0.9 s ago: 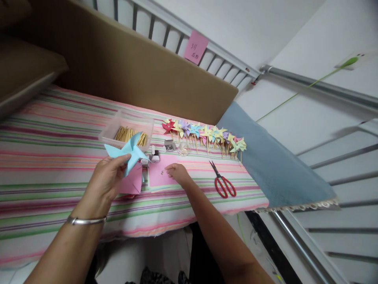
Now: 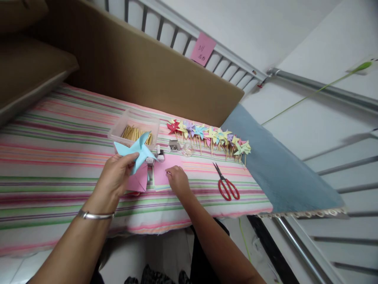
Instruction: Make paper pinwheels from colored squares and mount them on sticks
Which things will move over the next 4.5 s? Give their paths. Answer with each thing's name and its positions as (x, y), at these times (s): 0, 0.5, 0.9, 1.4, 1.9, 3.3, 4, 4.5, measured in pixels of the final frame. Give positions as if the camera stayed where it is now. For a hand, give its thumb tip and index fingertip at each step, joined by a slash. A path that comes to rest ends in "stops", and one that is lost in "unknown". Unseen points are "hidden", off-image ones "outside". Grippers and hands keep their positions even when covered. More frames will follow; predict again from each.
light blue paper pinwheel: (137, 153) (136, 152) (136, 153) (137, 153) (142, 156) (149, 160) (151, 161) (153, 162)
left hand: (142, 153)/(137, 154) (141, 153)/(138, 154) (142, 153)/(138, 154) (143, 154)/(139, 154) (146, 155)/(143, 155) (155, 159)/(154, 156) (157, 160)/(157, 156) (159, 162)/(158, 158)
right hand: (168, 173)/(164, 172) (170, 172)/(165, 173) (172, 171)/(167, 173) (169, 170)/(169, 174) (172, 171)/(169, 172) (156, 162)/(155, 162) (157, 163)/(157, 164) (158, 163)/(159, 163)

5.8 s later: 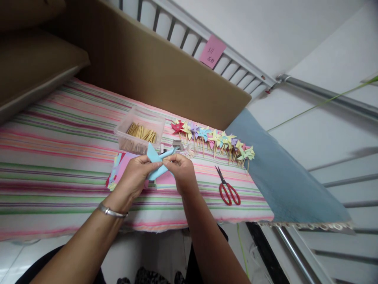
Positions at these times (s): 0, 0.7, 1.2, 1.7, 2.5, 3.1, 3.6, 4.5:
light blue paper pinwheel: (160, 161) (159, 159) (128, 136) (112, 133) (106, 134) (110, 134) (171, 158) (183, 168)
left hand: (165, 162)/(163, 160) (163, 161)/(161, 158) (134, 141)/(129, 141) (120, 135)/(116, 136) (113, 133)/(112, 132) (119, 134)/(117, 133) (174, 159)/(171, 157) (186, 169)/(182, 170)
right hand: (164, 161)/(165, 161) (167, 161)/(170, 157) (183, 189)/(183, 189) (171, 188)/(170, 189) (134, 135)/(136, 135) (141, 121)/(137, 122) (198, 149)/(198, 149) (199, 158)/(197, 155)

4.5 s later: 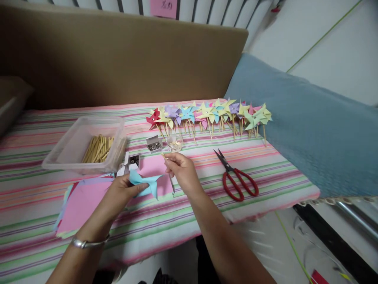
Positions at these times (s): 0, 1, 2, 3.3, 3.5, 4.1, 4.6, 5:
light blue paper pinwheel: (145, 183) (139, 181) (154, 197) (173, 210) (176, 214) (179, 219) (184, 224) (181, 225)
red-handled scissors: (233, 174) (233, 174) (233, 174) (233, 177) (247, 184) (215, 192) (210, 189) (211, 188)
thin wooden stick: (166, 163) (178, 169) (162, 171) (157, 172) (162, 175) (169, 173) (172, 181) (170, 181)
left hand: (148, 184)/(145, 186) (143, 183)/(139, 184) (157, 197)/(154, 195) (170, 207)/(171, 210) (175, 212)/(174, 214) (177, 216)/(178, 218) (183, 222)/(183, 224) (181, 224)/(182, 226)
right hand: (165, 162)/(163, 157) (176, 158)/(179, 151) (166, 161)/(167, 160) (240, 188)/(239, 175) (246, 191)/(241, 182) (208, 206)/(202, 196) (201, 198)/(200, 193) (202, 199)/(202, 196)

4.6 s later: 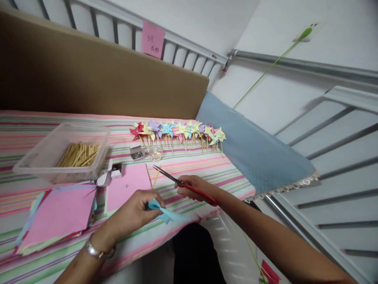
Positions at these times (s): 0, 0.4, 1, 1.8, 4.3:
light blue paper pinwheel: (165, 211) (162, 212) (159, 198) (161, 203) hidden
red-handled scissors: (184, 185) (185, 184) (183, 176) (184, 189) hidden
thin wooden stick: (156, 179) (155, 179) (154, 170) (158, 183) hidden
left hand: (164, 210)/(164, 212) (163, 210)/(163, 213) (158, 195)/(157, 198) (163, 204)/(158, 208) unknown
right hand: (177, 191)/(177, 190) (178, 191)/(178, 191) (176, 182)/(181, 185) (176, 195)/(183, 199) (173, 158)/(175, 155)

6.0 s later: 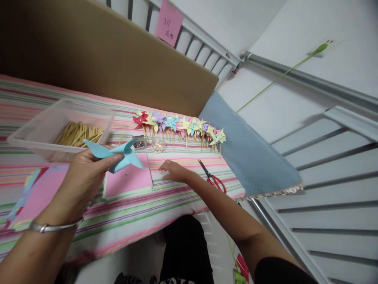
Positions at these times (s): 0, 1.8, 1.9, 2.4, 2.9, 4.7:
light blue paper pinwheel: (118, 155) (119, 155) (120, 156) (125, 161) (131, 162) (124, 158)
thin wooden stick: (120, 141) (124, 140) (125, 141) (131, 145) (135, 148) (125, 144)
right hand: (163, 179)/(159, 171) (196, 154)/(198, 152) (193, 155)/(194, 153) unknown

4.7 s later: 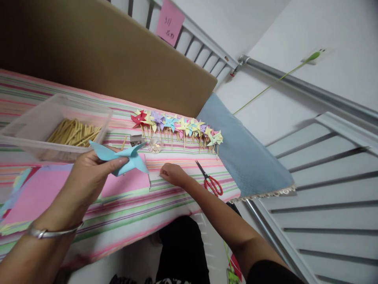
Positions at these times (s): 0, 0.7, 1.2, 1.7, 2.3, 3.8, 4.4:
light blue paper pinwheel: (122, 159) (116, 155) (125, 162) (157, 184) (146, 174) (147, 175) (145, 169)
thin wooden stick: (124, 144) (117, 141) (120, 143) (150, 158) (147, 161) (158, 155) (142, 161)
left hand: (127, 157)/(122, 158) (120, 155)/(114, 157) (129, 161)/(126, 164) (153, 180)/(155, 183) (144, 172)/(144, 172) (146, 173)/(145, 175) (140, 167)/(144, 165)
right hand: (162, 175)/(162, 177) (164, 171)/(163, 174) (152, 146)/(151, 138) (152, 153)/(144, 155) (147, 161)/(147, 162) (159, 152)/(154, 149) (143, 165)/(142, 165)

